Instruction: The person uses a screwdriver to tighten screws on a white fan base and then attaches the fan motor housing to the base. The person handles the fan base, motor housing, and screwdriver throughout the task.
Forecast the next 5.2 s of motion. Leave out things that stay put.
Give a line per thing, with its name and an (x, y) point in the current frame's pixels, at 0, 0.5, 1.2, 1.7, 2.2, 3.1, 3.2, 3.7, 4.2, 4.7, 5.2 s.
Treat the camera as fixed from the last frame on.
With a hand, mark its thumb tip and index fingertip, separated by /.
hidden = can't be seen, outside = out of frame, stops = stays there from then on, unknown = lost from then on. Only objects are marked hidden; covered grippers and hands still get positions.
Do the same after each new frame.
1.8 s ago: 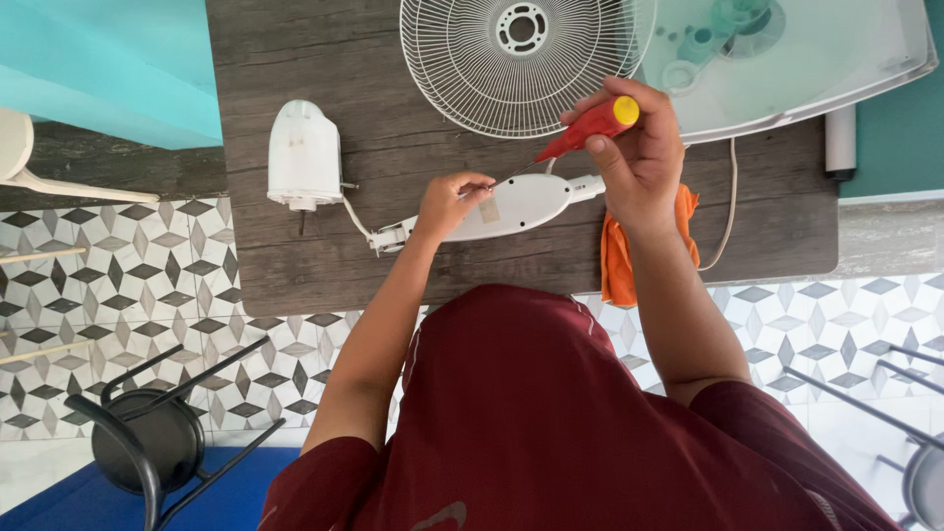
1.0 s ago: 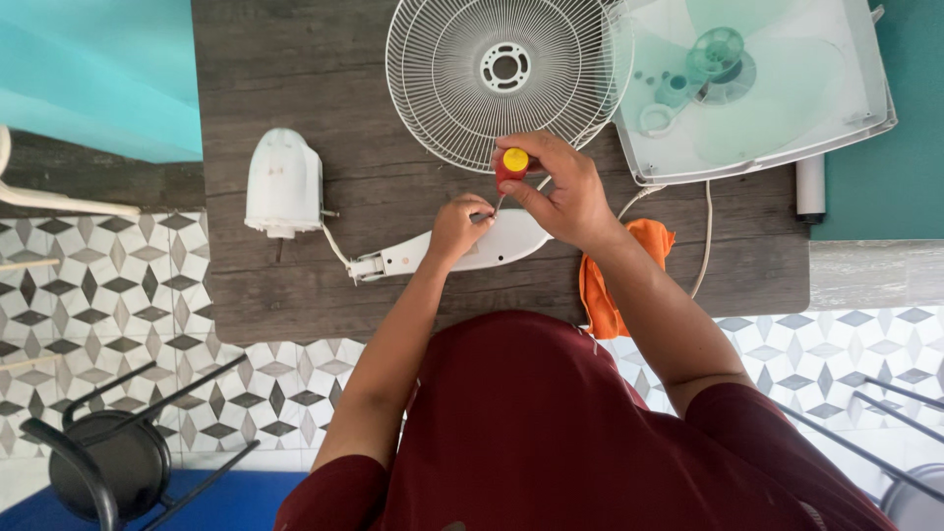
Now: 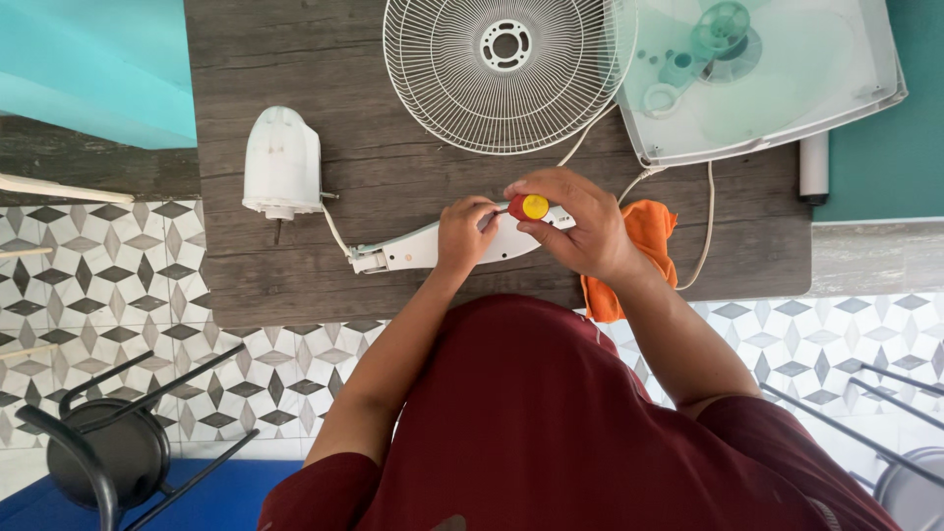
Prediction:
red screwdriver with yellow cap: (524, 208) (524, 212) (512, 221) (535, 239) (505, 234) (495, 236) (506, 234) (491, 227) (502, 237) (490, 216) (502, 227)
left hand: (498, 218)/(497, 210) (495, 217)/(496, 209) (501, 221)/(494, 205) (498, 216)/(494, 200) (504, 209)/(496, 196) (496, 214)/(492, 206) (494, 213)/(490, 201) (498, 211)/(489, 201) (503, 208)/(491, 208) (499, 202)/(492, 194) (497, 199)/(491, 186)
right hand: (516, 225)/(519, 186) (517, 229)/(519, 191) (505, 238)/(501, 202) (525, 263)/(519, 229) (477, 237)/(501, 223) (480, 260)/(485, 231) (481, 252)/(502, 230) (499, 242)/(462, 211) (475, 265)/(501, 230) (491, 223)/(460, 213) (473, 242)/(488, 217)

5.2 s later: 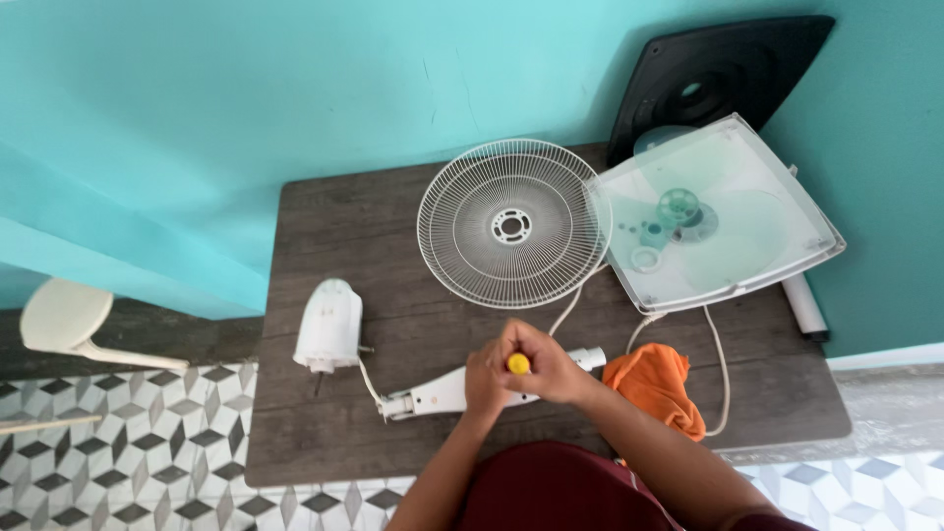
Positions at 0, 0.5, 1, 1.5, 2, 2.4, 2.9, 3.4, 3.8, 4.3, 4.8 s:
red screwdriver with yellow cap: (518, 364) (519, 353) (510, 351) (496, 341) (510, 343) (505, 342) (507, 357) (509, 353) (503, 347) (504, 348) (520, 338)
right hand: (495, 378)/(505, 357) (516, 359)/(498, 352) (483, 357)/(502, 346) (489, 353)/(473, 338) (481, 357)/(500, 340) (508, 347)/(477, 335) (487, 378)/(498, 350) (505, 362)/(490, 347) (481, 363)/(489, 341) (496, 368)/(488, 345) (509, 345)/(508, 323)

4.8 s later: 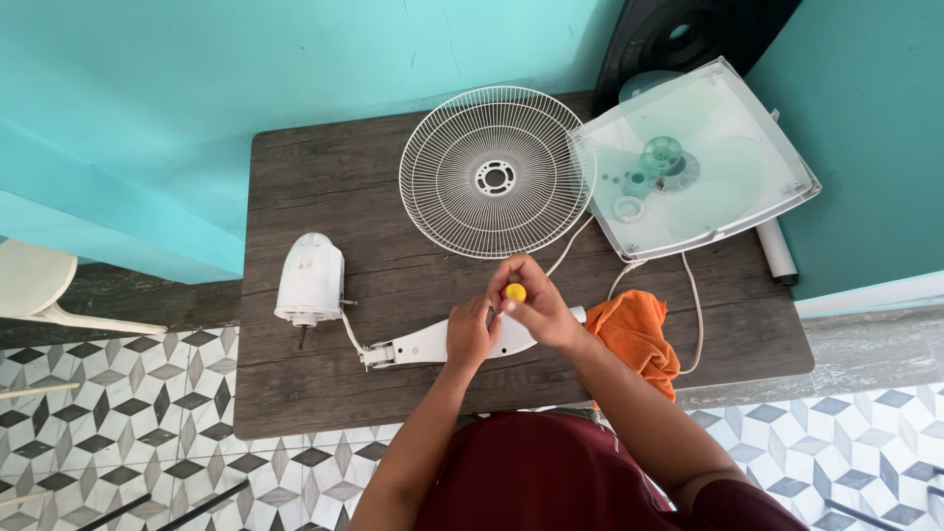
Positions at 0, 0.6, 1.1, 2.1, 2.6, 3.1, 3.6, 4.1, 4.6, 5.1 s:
right hand: (501, 303)/(500, 281) (500, 327)/(510, 302) (503, 309)/(481, 304) (507, 316)/(506, 293) (502, 294)/(469, 288) (496, 312)/(498, 290) (520, 300)/(494, 300) (501, 310)/(512, 291) (500, 302)/(480, 305) (488, 293)/(491, 286)

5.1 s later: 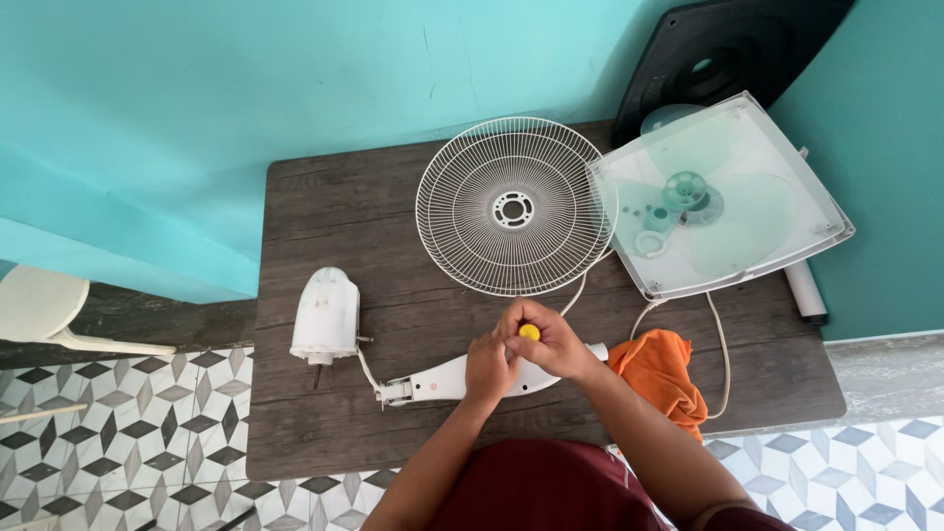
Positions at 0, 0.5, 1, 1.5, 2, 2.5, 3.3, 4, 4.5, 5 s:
red screwdriver with yellow cap: (527, 335) (532, 344) (538, 349) (533, 355) (538, 342) (540, 330) (552, 342) (550, 349) (547, 346) (541, 354)
right hand: (509, 342)/(511, 335) (532, 351)/(510, 340) (519, 361)/(524, 343) (531, 364)/(516, 353) (531, 351)/(520, 338) (529, 351)/(537, 325) (540, 362)/(549, 333) (545, 365)/(544, 338) (562, 339)/(519, 327) (524, 373)/(535, 346)

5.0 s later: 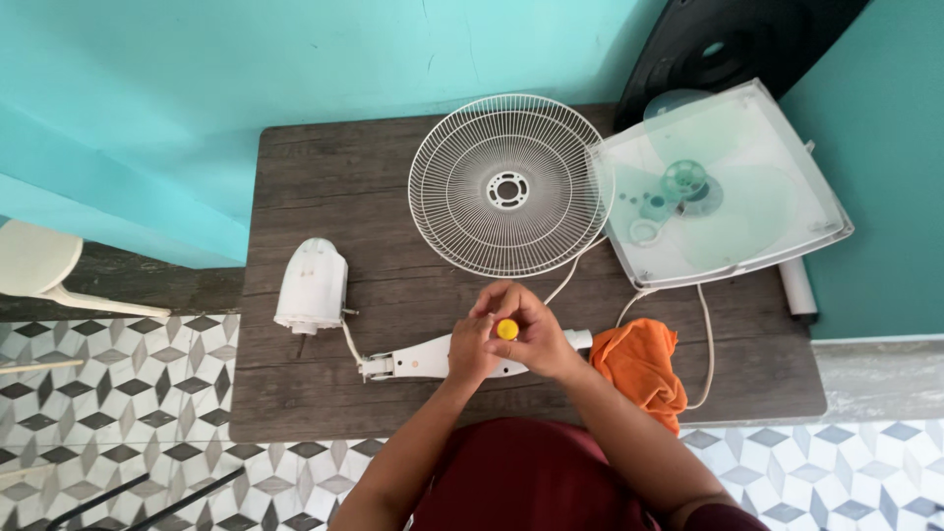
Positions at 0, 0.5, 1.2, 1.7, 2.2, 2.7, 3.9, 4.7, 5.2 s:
red screwdriver with yellow cap: (506, 330) (509, 321) (519, 330) (525, 347) (512, 355) (517, 350) (524, 309) (517, 306) (610, 301)
left hand: (505, 331)/(500, 314) (506, 334)/(498, 328) (508, 330)/(503, 324) (509, 341)/(504, 328) (511, 339)/(503, 336) (514, 341)/(502, 319) (475, 339)/(469, 319) (451, 300)/(448, 297) (477, 329)/(480, 318)
right hand: (488, 348)/(501, 322) (508, 326)/(486, 314) (537, 328)/(495, 305) (511, 366)/(522, 339) (513, 362)/(494, 348) (501, 361)/(505, 338) (535, 305)/(528, 285) (509, 307)/(528, 292) (656, 299)/(626, 285)

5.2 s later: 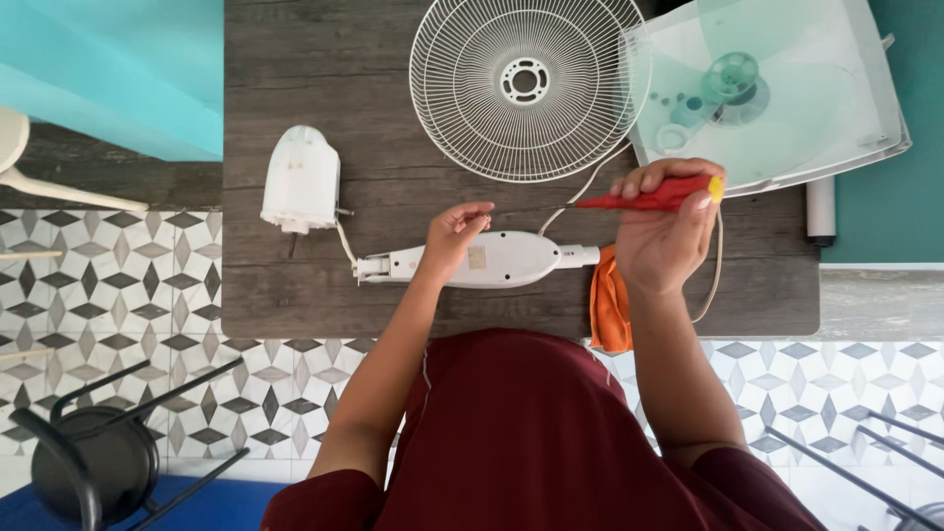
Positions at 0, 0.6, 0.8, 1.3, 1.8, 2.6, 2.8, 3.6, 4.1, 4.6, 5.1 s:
red screwdriver with yellow cap: (649, 196) (678, 237) (683, 239) (646, 219) (570, 226) (554, 251) (551, 252) (543, 235) (548, 260) (525, 253) (525, 279)
small metal screw: (488, 215) (505, 235) (508, 243) (505, 255) (503, 258) (512, 254) (511, 256) (509, 262) hidden hidden hidden
left hand: (483, 219)/(487, 207) (501, 241)/(504, 229) (505, 246)/(510, 235) (503, 262)/(507, 251) (509, 260)/(511, 247) (514, 255)/(518, 242) (513, 257)/(517, 242) (513, 264)/(518, 244) (516, 263)/(518, 243) (525, 273)/(512, 261) (522, 273)/(513, 261)
right hand: (708, 197)/(671, 178) (744, 241)/(705, 215) (744, 243)/(705, 217) (705, 212)/(661, 186) (593, 232)/(572, 208) (560, 261)/(550, 238) (558, 262)/(547, 239) (542, 229)/(539, 216) (565, 265)/(539, 233) (508, 258)/(523, 244) (531, 283)/(510, 258)

